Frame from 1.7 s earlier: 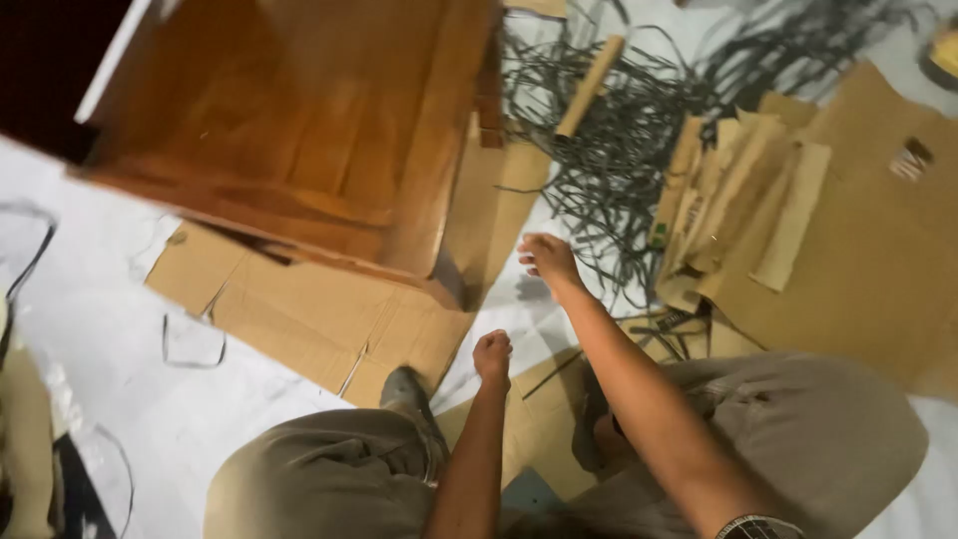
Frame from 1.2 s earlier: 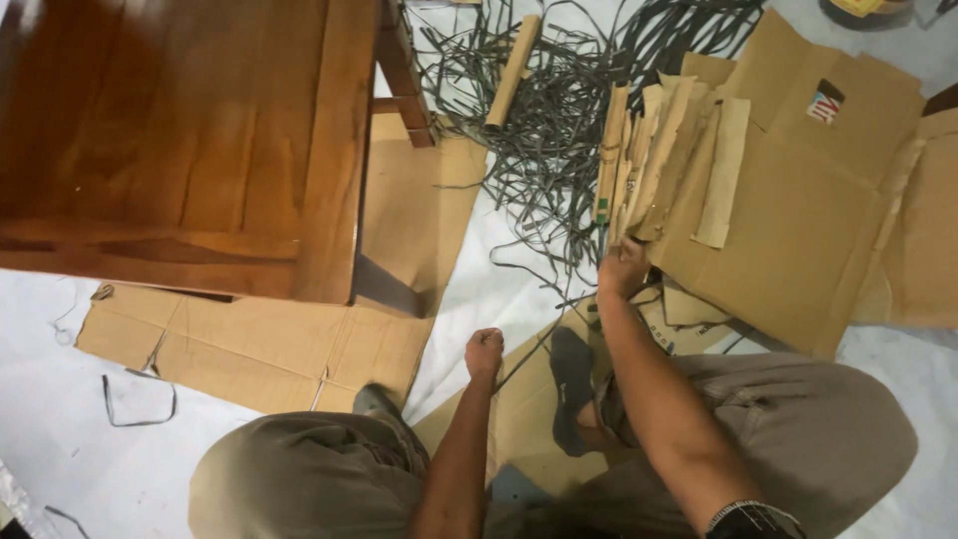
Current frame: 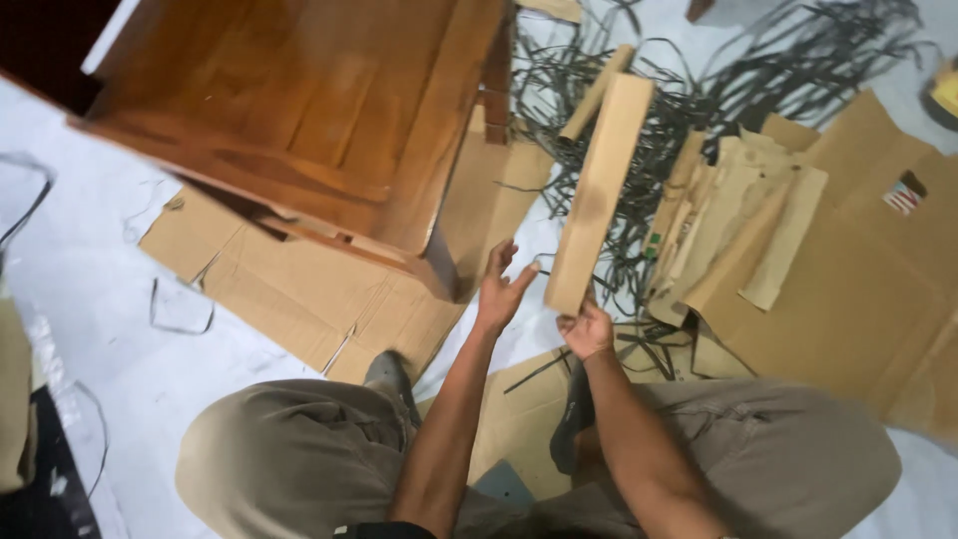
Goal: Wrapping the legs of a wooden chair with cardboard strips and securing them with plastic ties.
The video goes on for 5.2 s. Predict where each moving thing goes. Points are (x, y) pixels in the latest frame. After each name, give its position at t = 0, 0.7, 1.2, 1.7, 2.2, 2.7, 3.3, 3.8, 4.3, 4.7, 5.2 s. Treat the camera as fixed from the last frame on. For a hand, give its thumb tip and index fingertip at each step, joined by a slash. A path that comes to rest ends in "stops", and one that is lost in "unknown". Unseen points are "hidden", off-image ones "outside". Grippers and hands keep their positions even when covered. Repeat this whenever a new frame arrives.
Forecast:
folded brown cardboard strip: (600, 192) (450, 267) (411, 276) (405, 276) (409, 274) (412, 285) (422, 275) stops
black plastic tie: hidden hidden hidden hidden hidden hidden hidden (521, 296) (489, 282) (480, 273) (462, 233)
left hand: (538, 265)/(512, 240) (444, 301)/(442, 288) (411, 285)/(395, 268) (403, 281)/(389, 258) (402, 276)/(383, 250) (429, 316)/(430, 311) (499, 323)/(500, 323) (491, 299)/(493, 299) (485, 296)/(492, 290) (484, 302)/(490, 296) (447, 293)/(396, 285)
right hand: (584, 291)/(583, 280) (471, 274)/(471, 265) (439, 258)/(437, 240) (414, 274)/(428, 233) (409, 279)/(421, 241) (408, 293)/(429, 236) (563, 294)/(578, 291) (521, 291)/(514, 291) (502, 298)/(495, 293) (476, 269)/(477, 259) (457, 228)/(454, 224)

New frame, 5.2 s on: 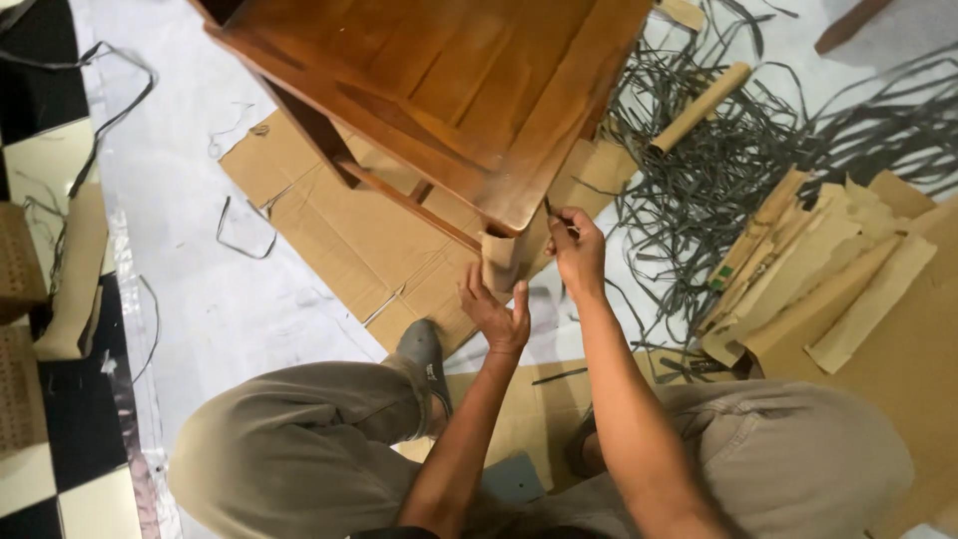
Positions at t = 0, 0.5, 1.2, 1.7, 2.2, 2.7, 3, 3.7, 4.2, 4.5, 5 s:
folded brown cardboard strip: (501, 259) (501, 245) (497, 249) (497, 258) (497, 250) (507, 248) (508, 247) (503, 239) stops
black plastic tie: (557, 228) (541, 222) (549, 255) (555, 281) (446, 246) (477, 278) (490, 281) (530, 250) stops
left hand: (529, 282)/(481, 262) (516, 243)/(471, 212) (485, 254)/(467, 213) (481, 206)/(480, 190) (472, 232)/(465, 227) (493, 257)/(490, 252) (507, 259)/(503, 255) (525, 248)/(524, 253) (521, 252)/(516, 254) (522, 255)/(516, 256) (527, 262)/(518, 258)
right hand: (553, 221)/(551, 216) (538, 222)/(528, 214) (476, 257)/(505, 203) (481, 262)/(495, 206) (474, 262)/(501, 201) (492, 252)/(520, 224) (514, 253)/(535, 234) (540, 261)/(535, 253) (526, 264)/(525, 252) stops

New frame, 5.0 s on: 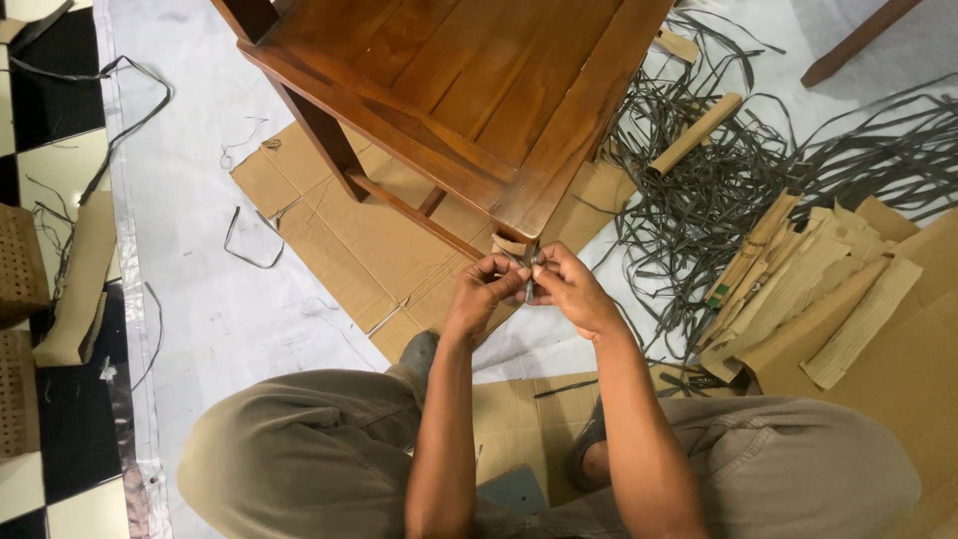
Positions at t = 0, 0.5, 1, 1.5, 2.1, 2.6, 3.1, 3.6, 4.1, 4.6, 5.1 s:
black plastic tie: (530, 268) (522, 264) (521, 266) (520, 267) (514, 259) (515, 257) (517, 254) (513, 254) (511, 255) (519, 253) (520, 248)
left hand: (531, 272)/(523, 269) (523, 277)/(513, 265) (529, 272)/(527, 269) (526, 268)/(522, 272) (521, 272)/(520, 278) (493, 247)/(509, 262) (514, 254)/(510, 260) (512, 265)/(506, 254) (515, 263)/(509, 261) (515, 265)/(509, 272) (505, 258)/(500, 267)
right hand: (532, 269)/(533, 260) (533, 273)/(532, 260) (543, 277)/(533, 267) (544, 281)/(534, 276) (536, 272)/(521, 260) (524, 265)/(522, 259) (528, 262)/(528, 255) (523, 267)/(517, 259) (529, 272)/(519, 259) (540, 255)/(538, 249) (541, 245)/(545, 242)

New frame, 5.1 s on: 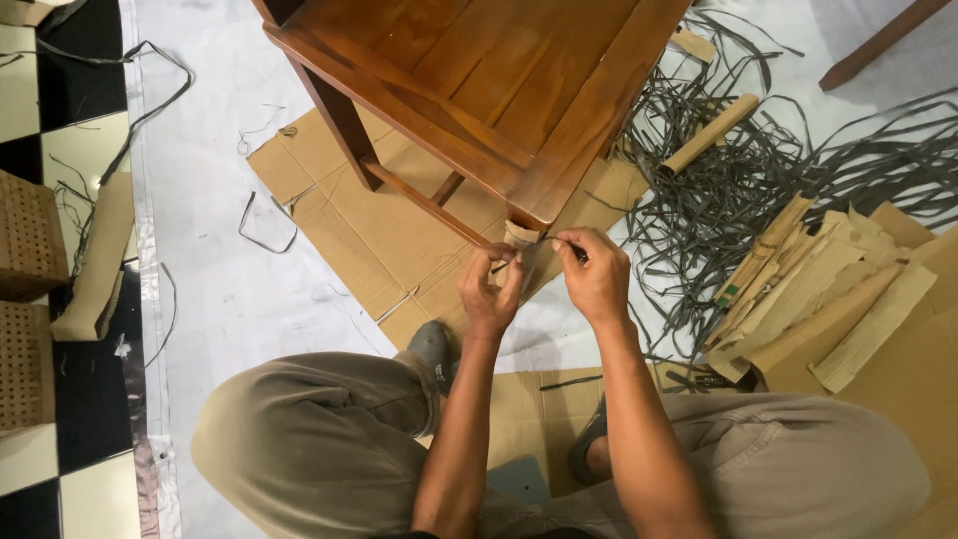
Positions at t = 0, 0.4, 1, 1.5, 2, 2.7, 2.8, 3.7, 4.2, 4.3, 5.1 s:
left hand: (519, 254)/(514, 262) (537, 261)/(530, 275) (515, 259)/(511, 268) (538, 260)/(532, 267) (527, 253)/(524, 249) (531, 254)/(528, 258) (529, 255)/(528, 258) (528, 263)/(532, 260) (524, 259)/(530, 250) (523, 259)/(527, 252) (528, 258)/(526, 256)
right hand: (555, 243)/(559, 239) (555, 243)/(560, 241) (552, 240)/(555, 242) (534, 263)/(530, 249) (537, 255)/(534, 250) (540, 255)/(542, 253) (537, 256)/(536, 253) stops

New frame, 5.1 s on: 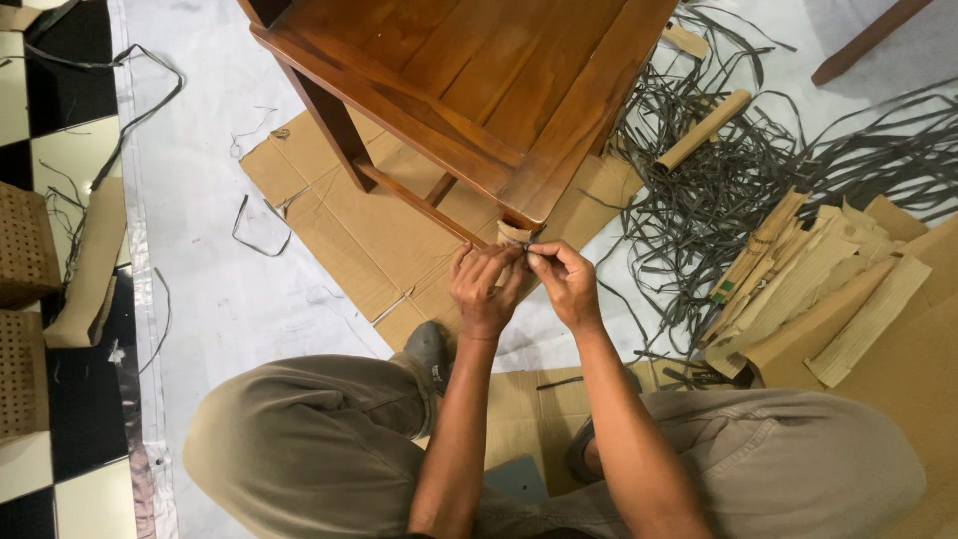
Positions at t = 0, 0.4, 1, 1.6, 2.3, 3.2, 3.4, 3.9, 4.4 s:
black plastic tie: (608, 289) (608, 289) (608, 289) (618, 276) (566, 286) (556, 293) (564, 265) (544, 236) (541, 236)
left hand: (522, 255)/(519, 253) (511, 246)/(511, 244) (509, 256)/(510, 255) (555, 361)/(553, 358) (550, 323)/(544, 315) (531, 321)/(532, 304) (500, 293)/(492, 273) (489, 228)/(502, 212) (486, 244)/(486, 246)
right hand: (531, 259)/(529, 252) (549, 247)/(553, 239) (568, 242)/(570, 239) (609, 311)/(616, 304) (557, 317)/(554, 313) (568, 269)/(564, 268) (565, 253)/(563, 245) (545, 232)/(544, 224) (553, 240)/(551, 240)

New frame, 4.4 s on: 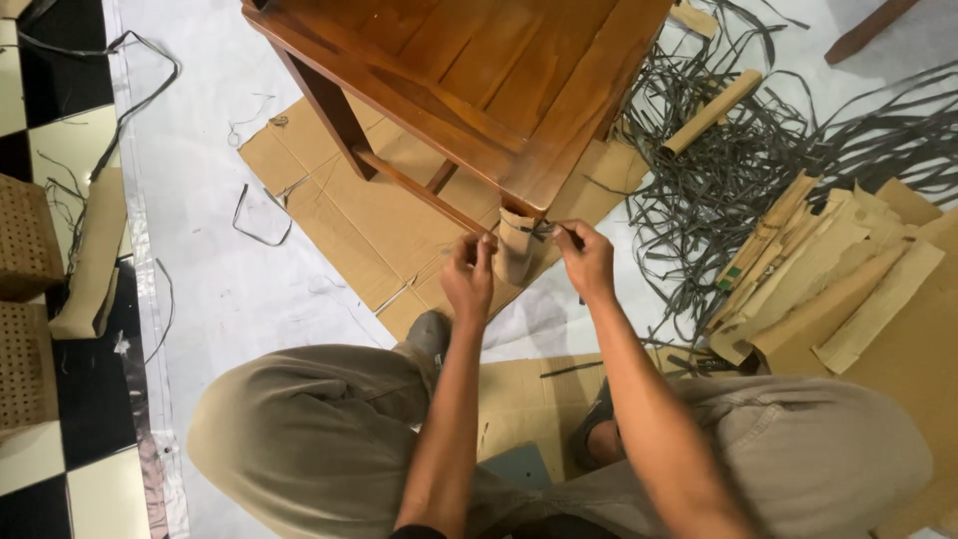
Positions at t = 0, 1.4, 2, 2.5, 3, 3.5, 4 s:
black plastic tie: (545, 232) (526, 270) (527, 272) (525, 269) (520, 267) stops
left hand: (487, 238)/(487, 240) (526, 259)/(521, 256) (527, 266)/(520, 261) (524, 272)/(520, 266) (521, 279)/(516, 276) (514, 263)/(514, 271) (517, 254)/(517, 258)
right hand: (555, 233)/(553, 233) (528, 266)/(533, 257) (526, 276)/(530, 261) (535, 280)/(531, 268) (535, 276)/(526, 268) (530, 270)/(526, 266) (528, 270)/(526, 266)

